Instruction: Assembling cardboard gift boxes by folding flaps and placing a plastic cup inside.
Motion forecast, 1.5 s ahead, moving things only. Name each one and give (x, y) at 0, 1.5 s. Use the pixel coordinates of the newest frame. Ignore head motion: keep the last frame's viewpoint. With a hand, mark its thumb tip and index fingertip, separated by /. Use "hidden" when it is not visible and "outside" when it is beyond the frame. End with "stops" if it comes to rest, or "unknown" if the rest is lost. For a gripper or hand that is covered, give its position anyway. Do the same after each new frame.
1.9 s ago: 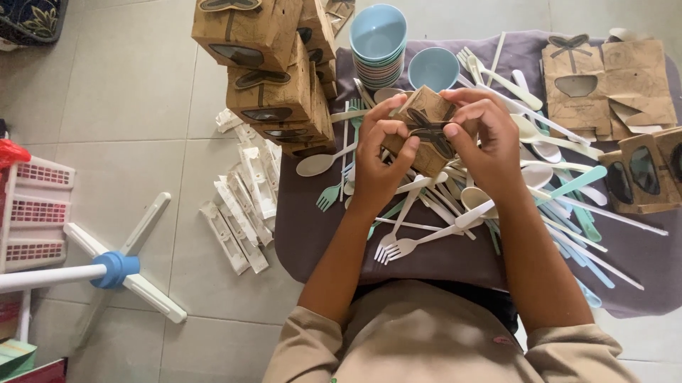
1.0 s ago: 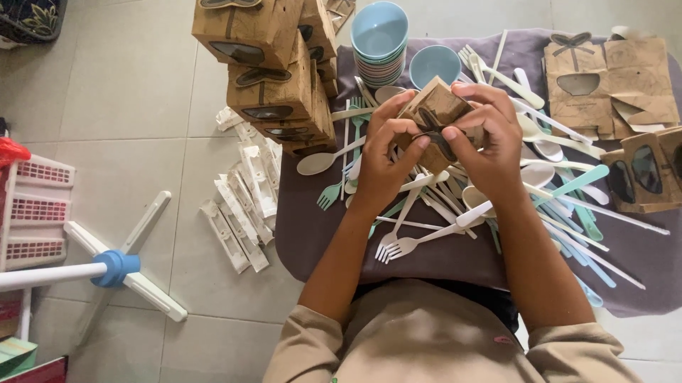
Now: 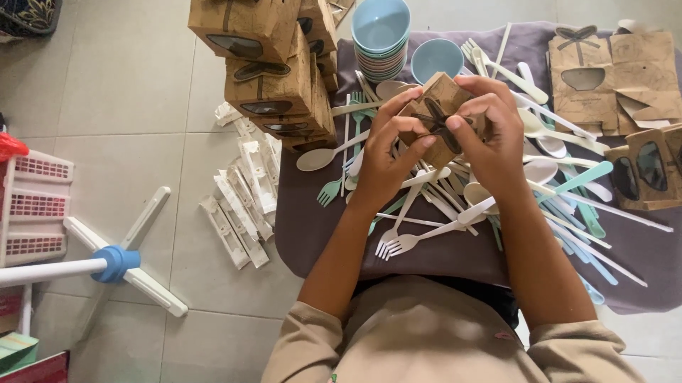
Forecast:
brown cardboard gift box: (439, 118) (424, 115)
left hand: (435, 137)/(429, 134) (408, 118)/(401, 119)
right hand: (447, 117)/(458, 120) (433, 132)/(449, 117)

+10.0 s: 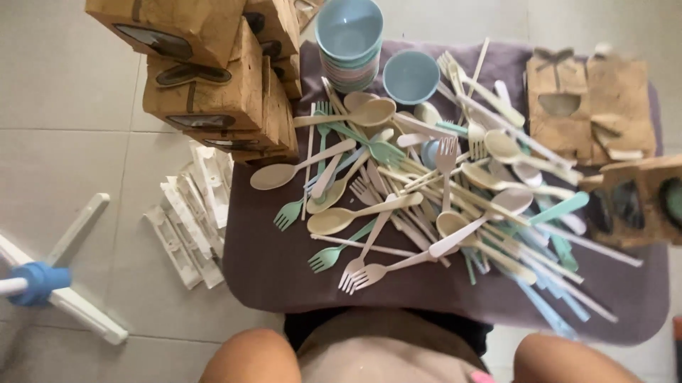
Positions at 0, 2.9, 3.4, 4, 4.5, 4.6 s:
brown cardboard gift box: (588, 104) (588, 104) (588, 104) (579, 99) (590, 58) (584, 57)

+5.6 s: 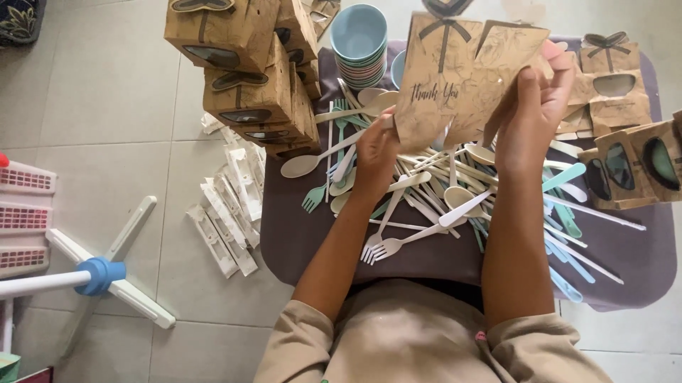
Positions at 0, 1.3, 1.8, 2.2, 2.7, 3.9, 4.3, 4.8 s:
brown cardboard gift box: (469, 83) (400, 90) (484, 74) (417, 95) (418, 90) (427, 73) (441, 67) (442, 93)
left hand: (402, 137)/(407, 134) (401, 137)/(388, 101) (432, 157)/(389, 86) (417, 154)/(361, 82) (395, 130)/(352, 80) (385, 136)/(383, 84) (419, 139)/(416, 89) (449, 161)/(385, 91)
right hand: (525, 72)/(540, 48) (421, 115)/(445, 62) (491, 76)/(513, 44) (459, 97)/(462, 64) (468, 104)/(471, 73) (471, 88)/(492, 58) (488, 86)/(497, 54) (434, 109)/(454, 80)

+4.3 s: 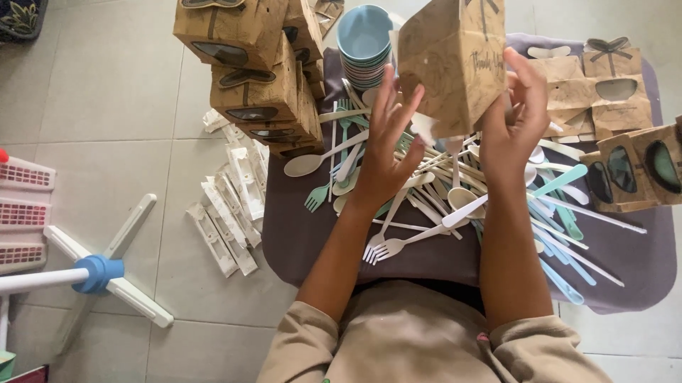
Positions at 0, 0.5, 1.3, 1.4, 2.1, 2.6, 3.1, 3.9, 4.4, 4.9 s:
brown cardboard gift box: (452, 66) (453, 92) (419, 110) (421, 106) (409, 107) (389, 102) (392, 98) (409, 98) (454, 74) (449, 72)
left hand: (426, 139)/(423, 89) (455, 161)/(393, 90) (419, 131)/(346, 103) (413, 132)/(341, 101) (410, 153)/(339, 99) (392, 136)/(329, 101) (393, 135)/(327, 98) (421, 135)/(337, 92) (444, 151)/(343, 90) (423, 132)/(403, 86)
right hand: (496, 86)/(506, 54) (441, 109)/(462, 80) (457, 98)/(467, 79) (460, 100)/(478, 75) (455, 126)/(473, 68) (492, 139)/(479, 126) (450, 146)/(442, 94) (430, 113)/(442, 102) (462, 107)/(467, 92) (475, 97)/(473, 68)

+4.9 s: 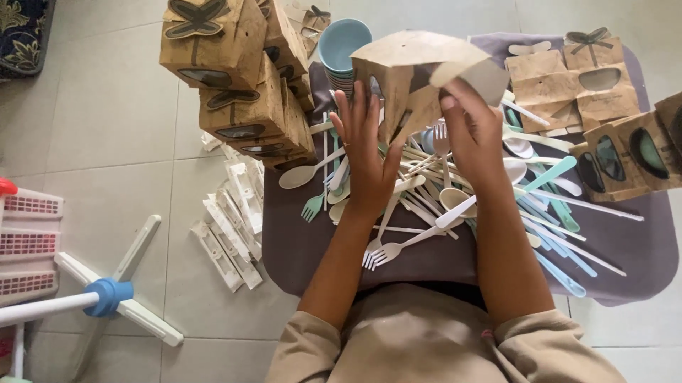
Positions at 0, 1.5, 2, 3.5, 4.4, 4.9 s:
brown cardboard gift box: (421, 80) (402, 103) (409, 110) (385, 105) (402, 106) (400, 106)
left hand: (403, 138)/(379, 96) (417, 154)/(332, 110) (418, 154)/(362, 99) (378, 134)/(339, 99) (416, 141)/(377, 122) (411, 141)/(374, 121)
right hand: (447, 101)/(444, 74) (435, 142)/(415, 130) (459, 95)/(459, 89) (416, 120)/(418, 92) (425, 126)/(434, 98) (420, 129)/(425, 115)

